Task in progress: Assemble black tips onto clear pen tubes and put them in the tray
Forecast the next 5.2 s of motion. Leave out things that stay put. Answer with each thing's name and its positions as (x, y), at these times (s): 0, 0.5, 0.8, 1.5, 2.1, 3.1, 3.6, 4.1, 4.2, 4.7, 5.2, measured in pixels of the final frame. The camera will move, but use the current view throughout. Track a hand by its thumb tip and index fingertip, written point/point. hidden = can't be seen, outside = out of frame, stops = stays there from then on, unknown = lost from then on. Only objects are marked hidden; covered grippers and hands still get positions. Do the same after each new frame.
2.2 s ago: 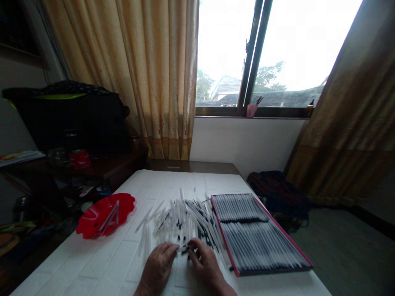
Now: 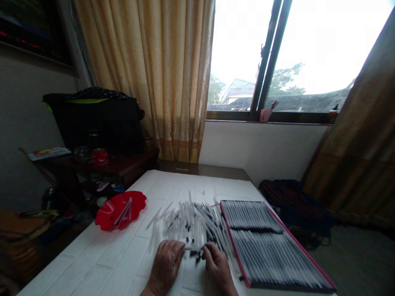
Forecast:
clear pen tube: (193, 249) (195, 247) (195, 248) (209, 237) (206, 244) (200, 247) (200, 247) (199, 253) (195, 254) (192, 244) (194, 244)
left hand: (183, 251)/(186, 246) (182, 251)/(183, 248) (183, 253)/(184, 250) (185, 259)/(186, 250) (184, 248)/(186, 246) (184, 246)/(183, 241) (182, 247)/(182, 242) (182, 251)/(186, 246) (181, 251)/(184, 247) (179, 230)/(182, 233) (186, 228)/(187, 228)
right hand: (203, 247)/(202, 253) (209, 243)/(206, 246) (209, 243)/(206, 244) (221, 249)/(220, 247) (222, 250)/(218, 247) (220, 250)/(217, 249) (220, 251)/(216, 249) (212, 255)/(209, 250) (207, 262)/(202, 257) (201, 251)/(197, 253) (202, 254)/(199, 258)

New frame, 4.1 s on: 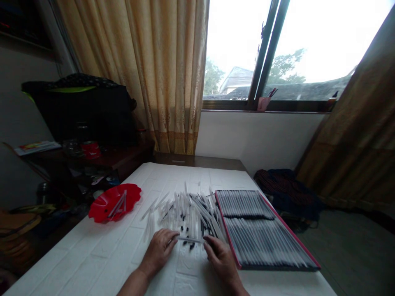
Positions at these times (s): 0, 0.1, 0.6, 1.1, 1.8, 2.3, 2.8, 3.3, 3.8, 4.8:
clear pen tube: (192, 240) (189, 242) (186, 232) (188, 232) (189, 233) (190, 233) (234, 225) (260, 236) (258, 237) hidden
left hand: (176, 239)/(180, 234) (175, 240)/(178, 235) (173, 220)/(176, 223) (180, 217)/(181, 217) (182, 220)/(182, 220) (183, 219)/(185, 221) (180, 220)/(183, 220) (174, 223)/(178, 218) (170, 221)/(175, 214) (169, 224)/(173, 215)
right hand: (205, 242)/(202, 237) (200, 248)/(195, 244) (195, 238)/(191, 240) (196, 241)/(193, 245) (197, 243)/(195, 248) (197, 241)/(194, 245) (238, 229)/(233, 225) (264, 240)/(261, 237) (263, 241)/(258, 237) (214, 222)/(214, 224)

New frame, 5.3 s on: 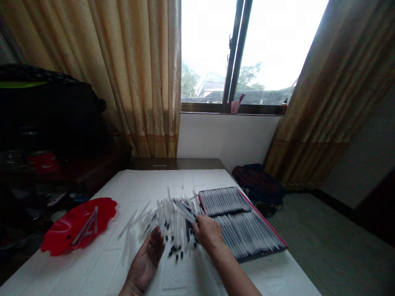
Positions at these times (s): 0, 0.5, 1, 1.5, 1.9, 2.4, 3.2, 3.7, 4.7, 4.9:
clear pen tube: (187, 215) (192, 217) (194, 219) (194, 225) (195, 228) (189, 235) (185, 239) (174, 239) (180, 241) (175, 245)
thin black ink refill: hidden hidden hidden hidden (178, 228) (163, 242) (165, 242) (172, 238) hidden hidden
left hand: (152, 238)/(156, 229) (176, 237)/(177, 235) (186, 247)/(185, 241) (181, 237)/(183, 236) (170, 237)/(173, 238) (146, 248)/(148, 250) (147, 242)/(150, 243) (165, 237)/(170, 230) (159, 240)/(159, 239) (158, 238)/(157, 233)
right hand: (197, 222)/(197, 225) (204, 227)/(202, 223) (206, 234)/(202, 229) (202, 238)/(196, 234) (200, 242)/(194, 236) (196, 241)/(186, 235) (192, 242)/(182, 237) (180, 241)/(175, 240) (185, 247)/(180, 245) (180, 250)/(175, 247)

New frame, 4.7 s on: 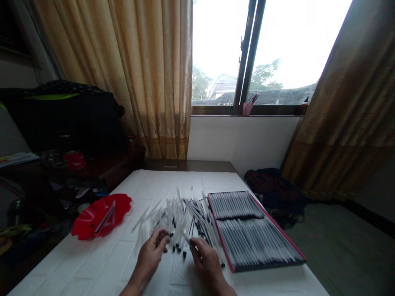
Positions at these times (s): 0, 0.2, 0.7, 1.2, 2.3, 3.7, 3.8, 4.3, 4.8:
clear pen tube: (188, 240) (183, 243) (180, 243) (179, 241) (181, 246) (185, 249) stops
small black pen tip: (170, 235) (167, 233) (165, 237) (166, 237) (170, 242) (173, 247) stops
left hand: (168, 237)/(168, 236) (168, 234)/(166, 230) (166, 237)/(166, 235) (165, 238)/(165, 235) (171, 243)/(171, 239) (175, 248)/(177, 245) stops
right hand: (193, 246)/(188, 244) (188, 248)/(183, 245) (185, 246)/(180, 244) (188, 244)/(182, 243) (188, 249)/(182, 247) (195, 253)/(189, 250) (195, 253)/(188, 250) (196, 257)/(191, 249) (194, 252)/(192, 248)

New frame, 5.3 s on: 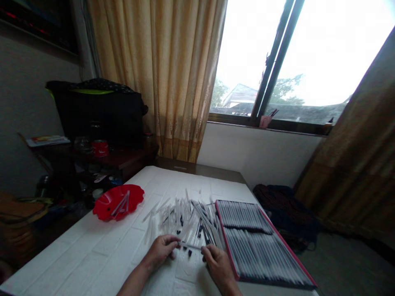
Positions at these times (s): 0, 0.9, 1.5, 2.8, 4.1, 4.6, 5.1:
clear pen tube: (192, 246) (192, 243) (192, 244) (193, 244) (197, 255) stops
left hand: (180, 241)/(180, 241) (178, 240)/(179, 239) (179, 241)/(180, 240) (180, 243)/(181, 244) (173, 216)/(172, 215) (175, 214)/(173, 213) (170, 218)/(173, 218)
right hand: (202, 247)/(202, 259) (203, 246)/(203, 242) (205, 243)/(203, 247) (206, 239)/(204, 250) (207, 242)/(202, 242) (206, 243)/(201, 243) (207, 242)/(201, 235)

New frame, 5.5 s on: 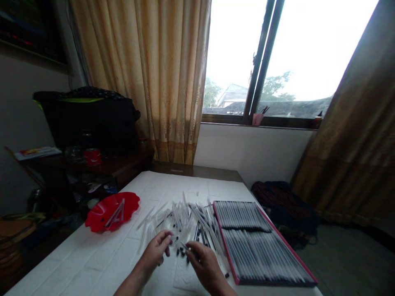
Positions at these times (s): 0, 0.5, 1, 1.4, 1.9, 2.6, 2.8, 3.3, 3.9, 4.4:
clear pen tube: (186, 248) (181, 249) (186, 257) (185, 257) (185, 256) (258, 238) (256, 240) (254, 246) hidden hidden
clear pen cap: (173, 237) (174, 243) (180, 254) (180, 256) (178, 254) (253, 228) (250, 230) hidden hidden hidden
left hand: (173, 236)/(173, 236) (177, 243)/(177, 247) (182, 253)/(180, 257) (183, 255)/(181, 259) (183, 252)/(181, 257) (174, 243)/(173, 241) (174, 245)/(172, 241) (174, 244)/(173, 243) (166, 240)/(168, 236) (163, 239)/(166, 235)
right hand: (187, 252)/(183, 248) (187, 253)/(181, 253) (194, 260)/(189, 260) (192, 261)/(188, 263) (193, 261)/(187, 253) (263, 241)/(259, 242) (261, 244)/(259, 246) (258, 244)/(257, 249) (223, 231)/(220, 232) (204, 224)/(204, 225)

